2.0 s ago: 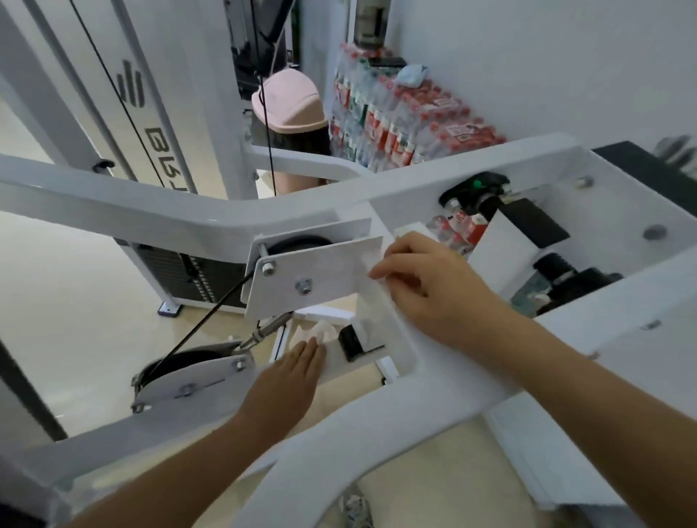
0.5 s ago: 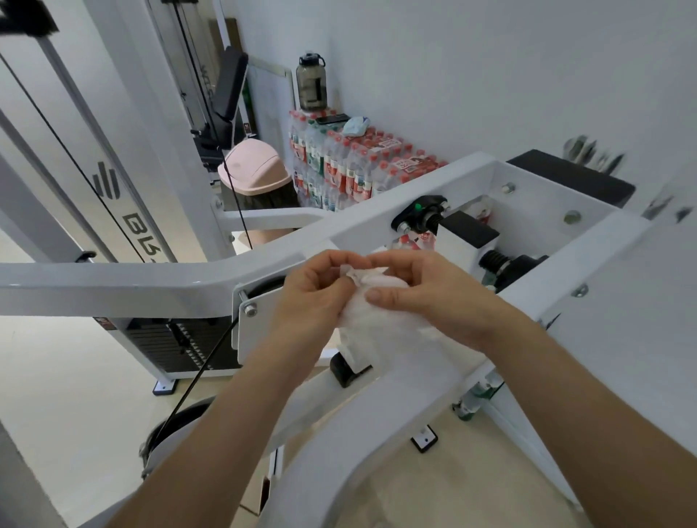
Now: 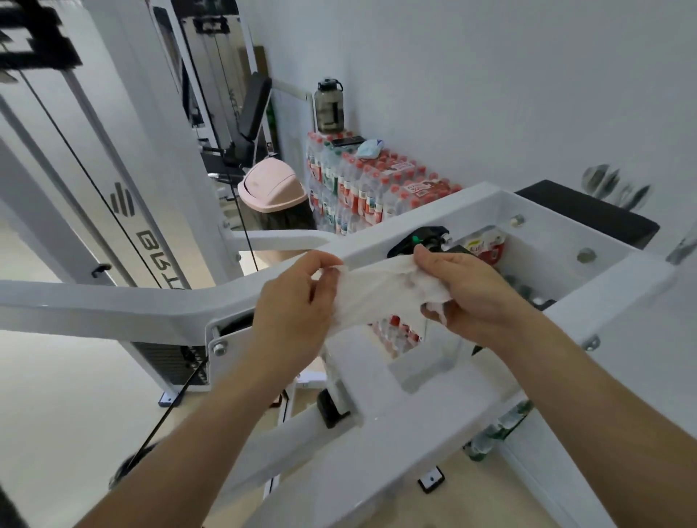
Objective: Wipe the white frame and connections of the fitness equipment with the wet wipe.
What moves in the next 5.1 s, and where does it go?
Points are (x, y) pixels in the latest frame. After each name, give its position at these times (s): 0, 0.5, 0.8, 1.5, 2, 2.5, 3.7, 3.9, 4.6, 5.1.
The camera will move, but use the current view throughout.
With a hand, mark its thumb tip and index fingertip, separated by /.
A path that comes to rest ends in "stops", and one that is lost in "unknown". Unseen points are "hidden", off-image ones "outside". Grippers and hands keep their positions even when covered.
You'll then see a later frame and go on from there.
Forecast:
white wet wipe: (383, 292) (410, 337) (411, 375) (403, 374) (398, 373) (371, 315) (366, 291) (380, 303) (440, 357) (487, 329)
left hand: (332, 264)/(344, 269) (363, 319)/(385, 322) (371, 325)/(373, 347) (372, 329)/(376, 332) (368, 326)/(381, 320) (345, 332)/(347, 316) (328, 334)/(338, 324) (320, 334)/(347, 320) (427, 368)/(434, 370) (480, 326)/(461, 382)
right hand: (411, 252)/(392, 269) (371, 321)/(391, 323) (369, 375)/(375, 368) (412, 345)/(405, 344) (379, 362)/(388, 362) (368, 349)/(339, 352) (341, 336)/(340, 298) (360, 386)/(358, 322) (448, 343)/(428, 332) (486, 268)/(481, 291)

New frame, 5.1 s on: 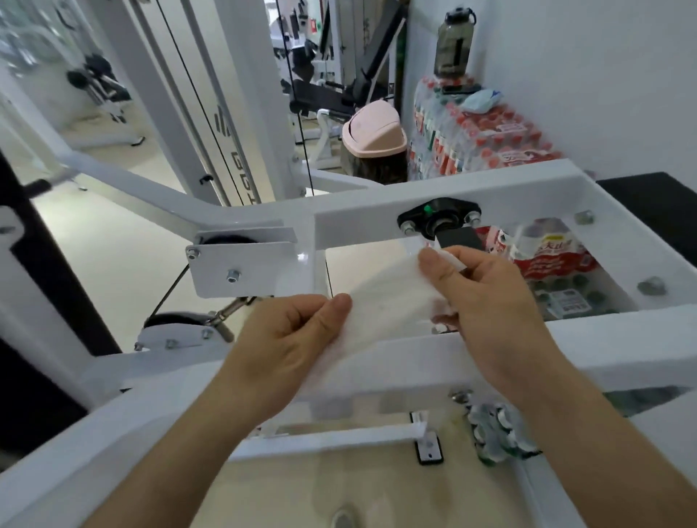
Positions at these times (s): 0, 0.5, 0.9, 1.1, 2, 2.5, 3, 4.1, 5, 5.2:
white wet wipe: (381, 310) (349, 435) (307, 419) (394, 385) (476, 331) (438, 231) (463, 191) (479, 203) (497, 291) (435, 317)
left hand: (349, 299)/(324, 347) (318, 359)/(306, 420) (255, 399)/(252, 415) (300, 372)/(301, 344) (315, 373)/(329, 360) (406, 258)/(428, 249) (409, 231)/(426, 224) (413, 210)/(427, 205) (488, 265)/(501, 268) (495, 278)/(507, 287)
right hand: (420, 249)/(411, 273) (313, 350)/(327, 331) (272, 408)/(330, 357) (359, 402)/(408, 348) (474, 348)/(478, 327) (433, 266)/(419, 247) (465, 184)/(444, 182) (481, 199)/(467, 198) (503, 332)/(473, 315) (450, 351)/(427, 335)

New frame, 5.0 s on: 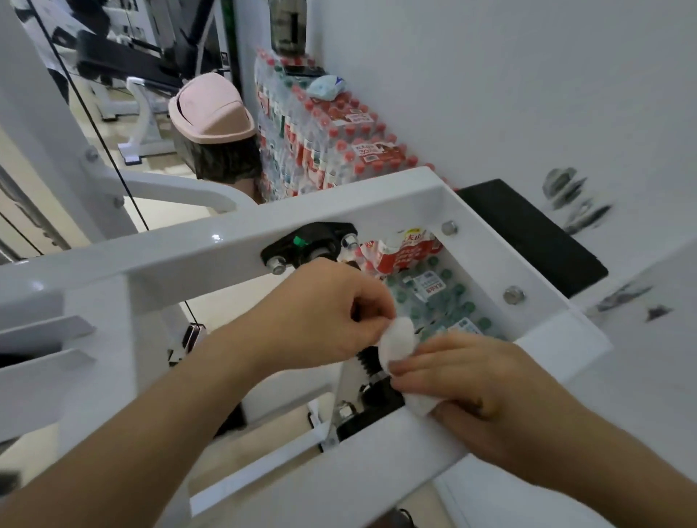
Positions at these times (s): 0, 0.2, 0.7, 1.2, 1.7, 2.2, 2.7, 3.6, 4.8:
white wet wipe: (401, 354) (337, 410) (420, 346) (409, 351) (433, 343) (531, 292) (549, 253) (519, 235) (639, 388)
left hand: (384, 318)/(399, 319) (396, 337)/(411, 345) (379, 352)/(393, 361) (354, 303)/(377, 309) (383, 308)/(399, 311) (539, 270)/(522, 246) (545, 234)/(522, 221) (521, 225)/(521, 212) (636, 310)/(656, 358)
right hand: (419, 410)/(381, 393) (366, 463)/(331, 437) (407, 403)/(401, 382) (419, 388)/(401, 375) (453, 374)/(425, 355) (524, 256)/(508, 268) (573, 223)/(581, 206) (535, 222)/(534, 194) outside

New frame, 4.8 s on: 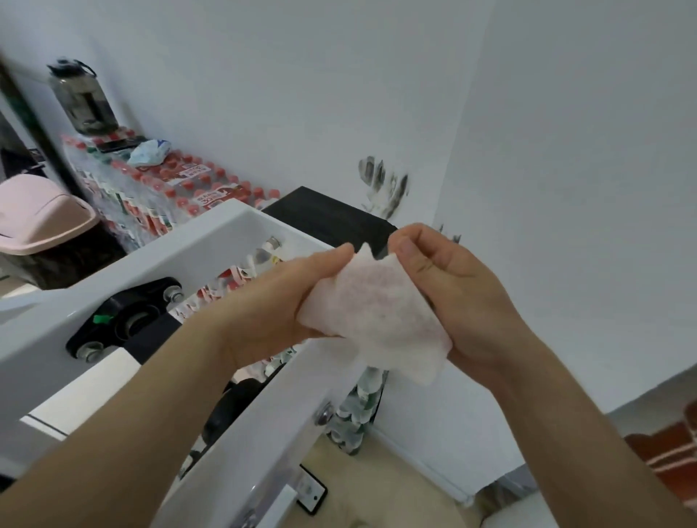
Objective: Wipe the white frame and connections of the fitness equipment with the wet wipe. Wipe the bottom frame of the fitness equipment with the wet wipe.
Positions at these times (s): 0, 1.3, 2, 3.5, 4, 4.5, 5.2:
white wet wipe: (376, 314) (238, 414) outside hidden hidden hidden outside
left hand: (354, 257)/(384, 285) (152, 485)/(164, 443) outside unknown
right hand: (394, 236)/(390, 261) (243, 444)/(241, 391) outside unknown

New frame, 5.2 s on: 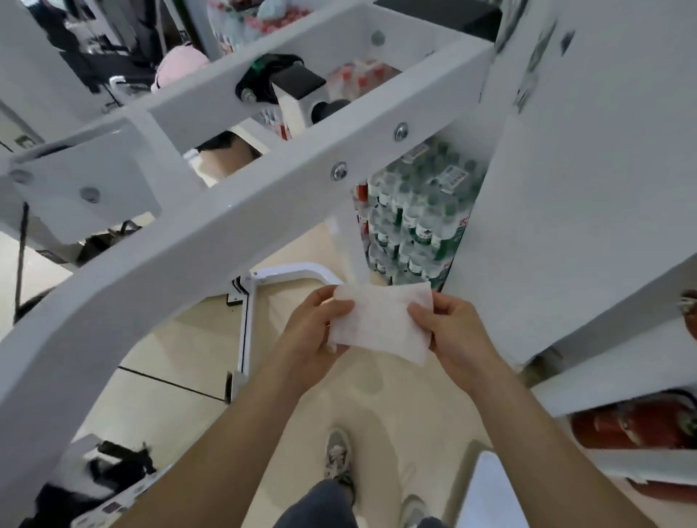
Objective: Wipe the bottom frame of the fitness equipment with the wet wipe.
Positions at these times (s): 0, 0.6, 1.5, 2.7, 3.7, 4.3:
white wet wipe: (381, 319) (365, 267) (342, 254) (331, 242) (319, 185) (326, 196)
left hand: (350, 306)/(350, 294) (349, 276)/(347, 263) (341, 258)/(338, 253) (337, 248)/(333, 234) (319, 200)/(307, 190) (322, 204)/(321, 206)
right hand: (409, 311)/(402, 297) (384, 252)/(382, 251) (340, 255)/(362, 238) (332, 241)/(350, 227) (331, 164)/(336, 129) (332, 175)/(341, 139)

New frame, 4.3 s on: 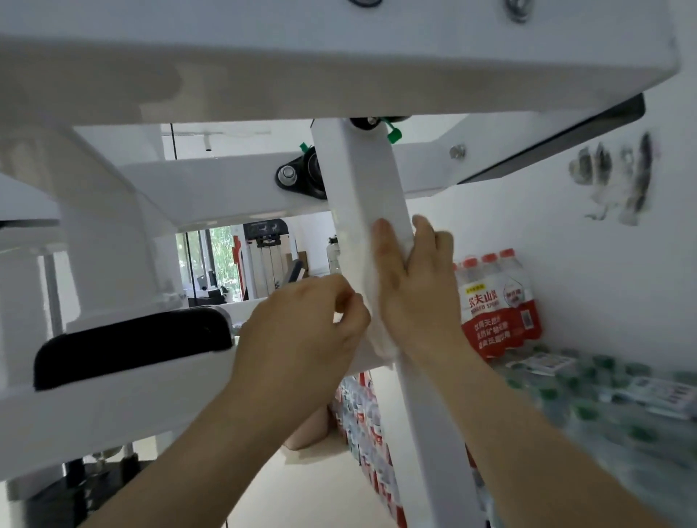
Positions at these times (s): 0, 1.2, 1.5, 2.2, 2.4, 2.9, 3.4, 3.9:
white wet wipe: (376, 310) (366, 393) (353, 392) (394, 352) (376, 352) (365, 365) (170, 353) (173, 366)
left hand: (357, 285)/(358, 306) (403, 329)/(375, 337) (407, 354)/(356, 310) (353, 340)/(336, 298) (333, 331)/(326, 291) (348, 350)/(352, 293) (178, 417)/(170, 336) (174, 430)/(163, 350)
right hand: (382, 228)/(407, 214) (389, 372)/(359, 387) (418, 384)/(396, 394) (398, 367)/(406, 305) (359, 384)/(377, 309) (360, 393)/(358, 311) (198, 456)/(181, 356) (247, 419)/(233, 340)

